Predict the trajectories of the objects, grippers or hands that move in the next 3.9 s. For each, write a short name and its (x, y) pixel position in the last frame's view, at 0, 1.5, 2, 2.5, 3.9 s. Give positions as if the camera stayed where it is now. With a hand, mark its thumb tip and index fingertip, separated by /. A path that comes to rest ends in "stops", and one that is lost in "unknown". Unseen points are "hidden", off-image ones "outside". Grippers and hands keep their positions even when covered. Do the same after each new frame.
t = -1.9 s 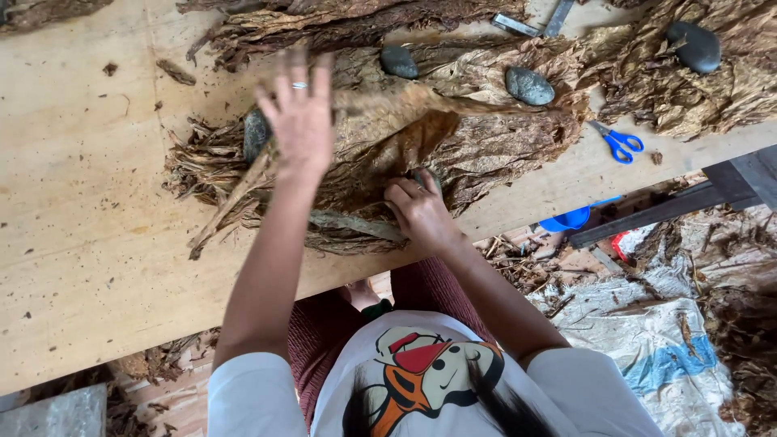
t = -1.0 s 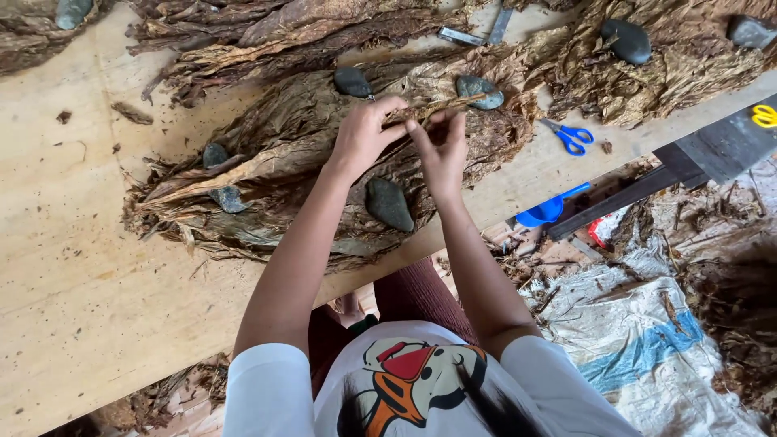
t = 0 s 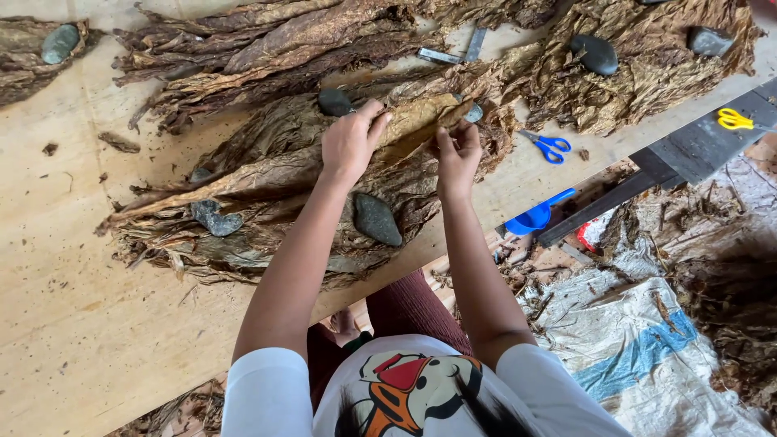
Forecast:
large golden-brown tobacco leaf: (318, 158) (330, 167) (348, 162) hidden (322, 132)
left hand: (390, 116)/(382, 118) (360, 122)/(363, 86) (388, 101)/(385, 70) (344, 104)/(340, 82) (237, 91)/(240, 94)
right hand: (444, 128)/(449, 131) (439, 107)/(438, 112) unknown

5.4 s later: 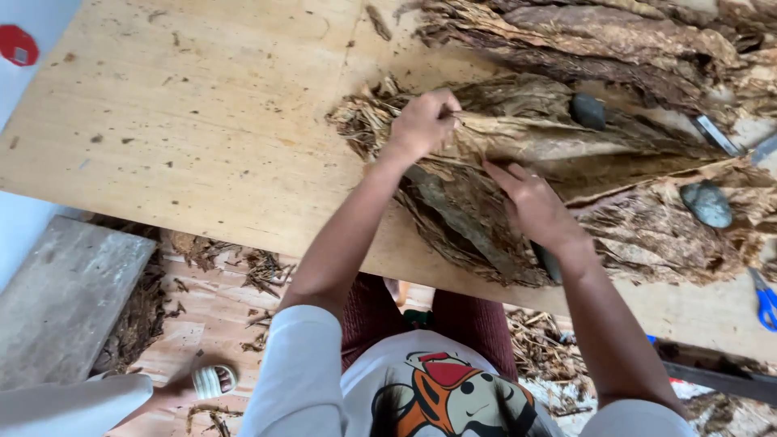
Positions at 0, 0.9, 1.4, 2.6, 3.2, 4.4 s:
large golden-brown tobacco leaf: (546, 148) (562, 148) (575, 140) (563, 144) (570, 151) (572, 187)
speckled grey heart-shaped stone: hidden (453, 101) (464, 98) (428, 129) stops
left hand: (460, 123)/(460, 114) (444, 158)/(454, 153) (418, 124)/(440, 108) (494, 167)/(512, 130) (536, 151)/(546, 127) (532, 242)/(545, 243)
right hand: (502, 198)/(482, 163) (430, 124)/(455, 80) (451, 104)/(490, 45) (547, 108)/(541, 93) (590, 138)/(574, 142) (573, 253)/(576, 255)

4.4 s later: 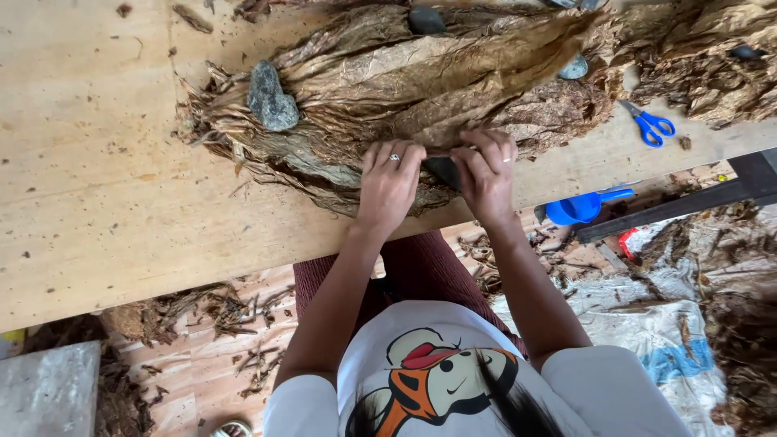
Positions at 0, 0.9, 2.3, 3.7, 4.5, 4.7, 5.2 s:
large golden-brown tobacco leaf: (419, 91) (412, 99) (442, 83) (414, 62) (401, 47) (400, 53) (400, 70)
dark angular pointed stone: (442, 171) (469, 183) (420, 152) stops
left hand: (415, 160)/(423, 155) (420, 183)/(426, 178) (446, 119)/(460, 99) (401, 76)/(404, 52) (373, 8)/(369, 10) (372, 7)/(368, 10) (375, 16)/(368, 22)
right hand: (450, 152)/(452, 153) (466, 199)/(475, 168) (472, 149)/(469, 134) (423, 78)/(423, 60) outside outside (404, 20)/(427, 15)

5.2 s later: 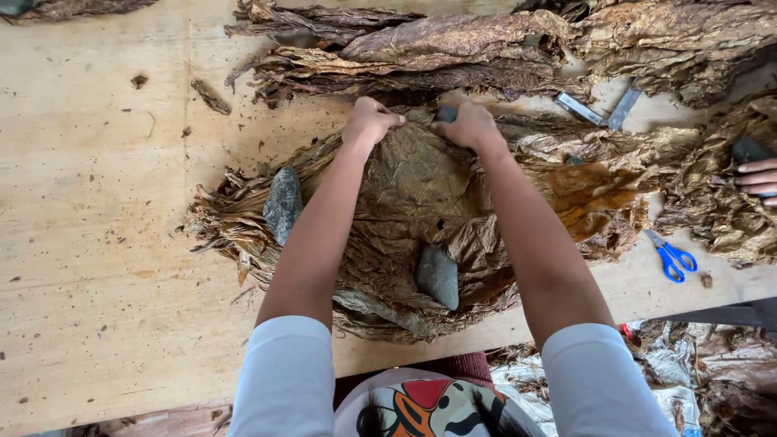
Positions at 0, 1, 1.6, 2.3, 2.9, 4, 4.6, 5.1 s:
large golden-brown tobacco leaf: (425, 200) (454, 213) (465, 209) (477, 212) (437, 205) (424, 199) stops
small dark oval stone: (447, 114) (420, 150) stops
grey-green speckled oval stone: (573, 160) (573, 160) (573, 160) (573, 160) (573, 160) (605, 172) (595, 172) (612, 208)
left hand: (401, 122)/(394, 125) (460, 124)/(465, 116) (492, 131)/(491, 131) (538, 139)/(533, 137) (577, 211)/(589, 187) (569, 248)/(589, 210) (567, 250)/(589, 213) (562, 249)/(577, 220)
right hand: (431, 128)/(453, 121) (522, 158)/(534, 137) (606, 206)/(596, 204) (605, 189)/(613, 192) (606, 196)/(600, 201) (578, 180)/(589, 168) (569, 179)/(583, 173) (593, 198)/(587, 186)

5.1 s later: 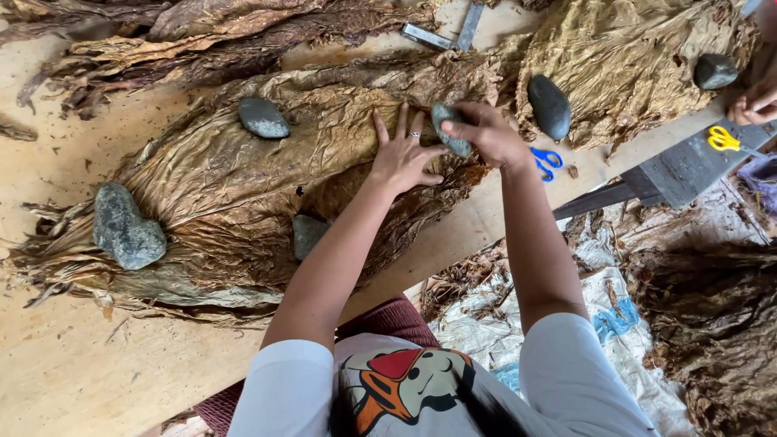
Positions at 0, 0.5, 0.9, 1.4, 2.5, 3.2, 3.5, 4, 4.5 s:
dark angular pointed stone: (310, 235) (310, 235) (310, 235) (310, 235) (310, 235) (322, 240) (318, 236) (333, 246) (333, 246)
left hand: (441, 182)/(448, 150) (436, 172)/(443, 160) (363, 165)/(350, 114) (361, 150)/(335, 98) (285, 259)/(220, 200) (294, 312)/(289, 266) (309, 335)/(298, 291) (179, 240)/(143, 209) (162, 244)/(92, 195)
right hand: (442, 124)/(440, 113) (434, 130)/(449, 106) (409, 126)/(415, 98) (345, 140)/(346, 103) (314, 208)/(314, 160) (300, 261)/(308, 225) (284, 270)/(302, 227) (216, 254)/(208, 198) (185, 236)/(184, 176)

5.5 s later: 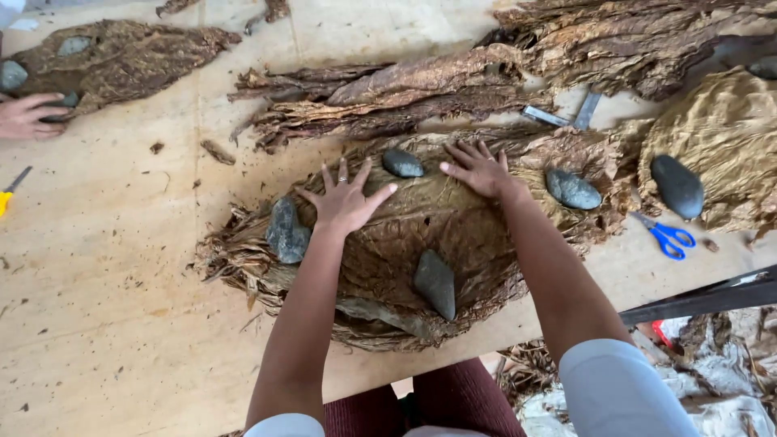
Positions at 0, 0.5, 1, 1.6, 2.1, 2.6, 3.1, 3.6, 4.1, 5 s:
left hand: (399, 183)/(367, 160) (399, 181)/(366, 157) (396, 181)/(365, 159) (398, 173)/(363, 164) (377, 113)/(374, 108) (382, 126)/(386, 118) (354, 94)/(355, 91) (349, 95)/(349, 98) (337, 83)/(337, 79) (347, 77)/(345, 69)
right hand: (436, 165)/(444, 145) (426, 154)/(434, 135) (417, 213)/(420, 169) (422, 223)/(418, 183) stops

